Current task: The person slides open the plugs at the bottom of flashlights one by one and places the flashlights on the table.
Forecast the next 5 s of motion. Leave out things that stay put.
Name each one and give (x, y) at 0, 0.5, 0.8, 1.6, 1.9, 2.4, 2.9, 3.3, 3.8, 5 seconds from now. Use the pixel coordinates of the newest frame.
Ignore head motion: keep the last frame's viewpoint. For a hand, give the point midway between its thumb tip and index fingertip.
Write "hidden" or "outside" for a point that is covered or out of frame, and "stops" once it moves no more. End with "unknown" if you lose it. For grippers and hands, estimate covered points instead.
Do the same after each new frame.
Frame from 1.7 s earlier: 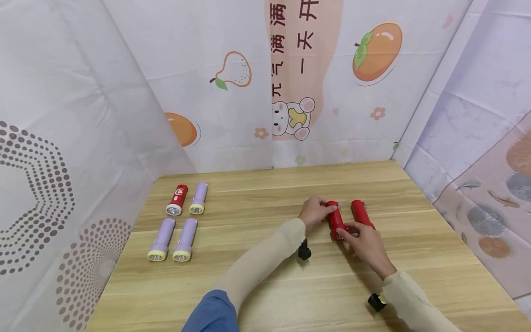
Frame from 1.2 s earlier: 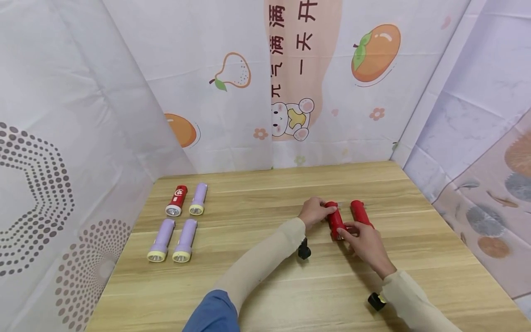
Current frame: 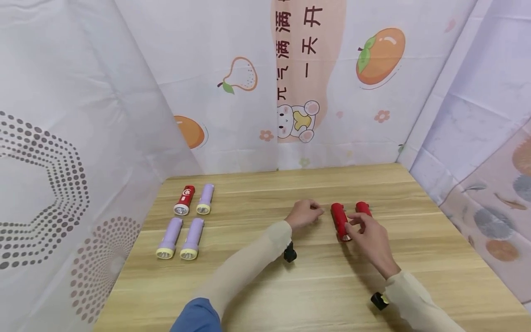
left hand: (324, 211) (306, 214) (300, 221) (285, 238) (285, 243) (279, 242) (258, 228) (236, 215) (211, 206) (192, 213)
right hand: (347, 222) (331, 225) (322, 229) (303, 242) (300, 244) (297, 243) (285, 238) (271, 237) (251, 242) (205, 253)

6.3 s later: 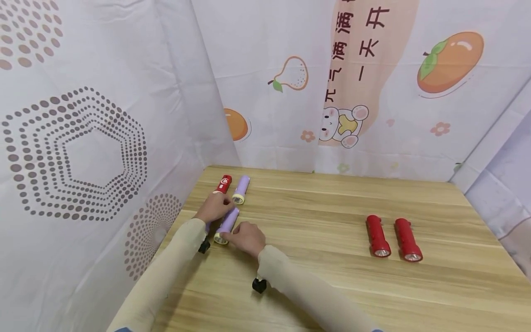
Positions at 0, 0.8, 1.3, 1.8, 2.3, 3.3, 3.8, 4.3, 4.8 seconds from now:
purple flashlight with yellow rim: (227, 224) (228, 226) (229, 224) (231, 225) (239, 226) (260, 230) (269, 231) (281, 234) (294, 237)
left hand: (230, 208) (232, 213) (231, 209) (232, 208) (239, 209) (255, 211) (265, 212) (277, 215) (288, 217)
right hand: (225, 241) (225, 244) (223, 239) (224, 238) (236, 238) (258, 242) (267, 245) (279, 249) (291, 252)

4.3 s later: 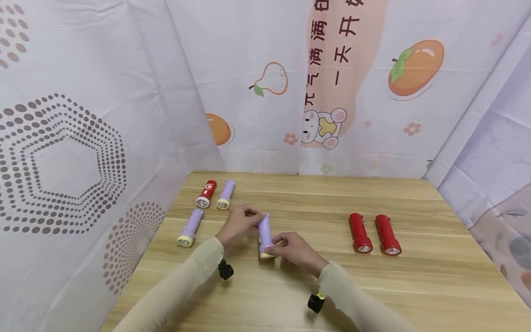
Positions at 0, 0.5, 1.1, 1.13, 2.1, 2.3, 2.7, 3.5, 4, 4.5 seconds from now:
purple flashlight with yellow rim: (265, 235) (277, 238) (285, 240) (285, 240) (289, 242) (289, 243) (291, 243) (291, 250) (291, 255) (291, 255)
left hand: (261, 218) (273, 219) (282, 221) (282, 222) (286, 224) (287, 225) (288, 225) (292, 239) (292, 248) (291, 245)
right hand: (265, 251) (277, 254) (286, 255) (287, 256) (290, 258) (289, 258) (291, 258) (286, 260) stops

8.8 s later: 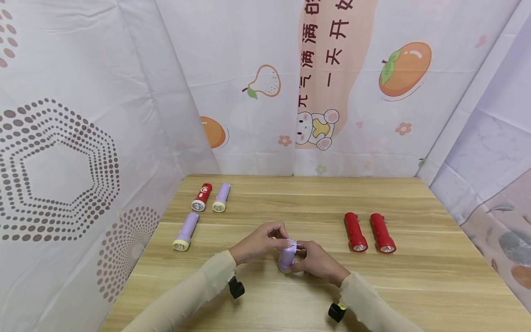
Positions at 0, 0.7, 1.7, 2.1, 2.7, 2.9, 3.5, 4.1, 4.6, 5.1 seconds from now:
purple flashlight with yellow rim: (287, 256) (287, 256) (286, 256) (286, 255) (285, 250) (286, 246) (290, 240) (296, 236) (303, 233) (308, 231)
left hand: (288, 246) (288, 245) (286, 250) (286, 250) (284, 239) (284, 232) (288, 224) (294, 220) (301, 216) (307, 214)
right hand: (282, 262) (281, 262) (281, 262) (283, 264) (285, 261) (286, 259) (290, 256) (297, 253) (303, 249) (309, 247)

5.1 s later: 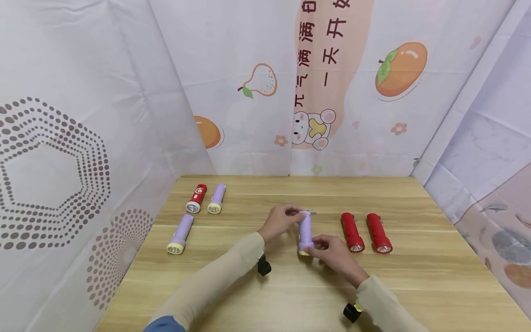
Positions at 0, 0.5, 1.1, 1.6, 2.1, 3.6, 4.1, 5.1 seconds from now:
purple flashlight with yellow rim: (305, 232) (311, 232) (315, 230) (319, 229) stops
left hand: (304, 215) (310, 215) (313, 214) (318, 214) (317, 216) (315, 218) (299, 218) (272, 221)
right hand: (307, 248) (312, 248) (316, 245) (322, 243) (324, 241) (327, 236) (320, 232) (294, 238)

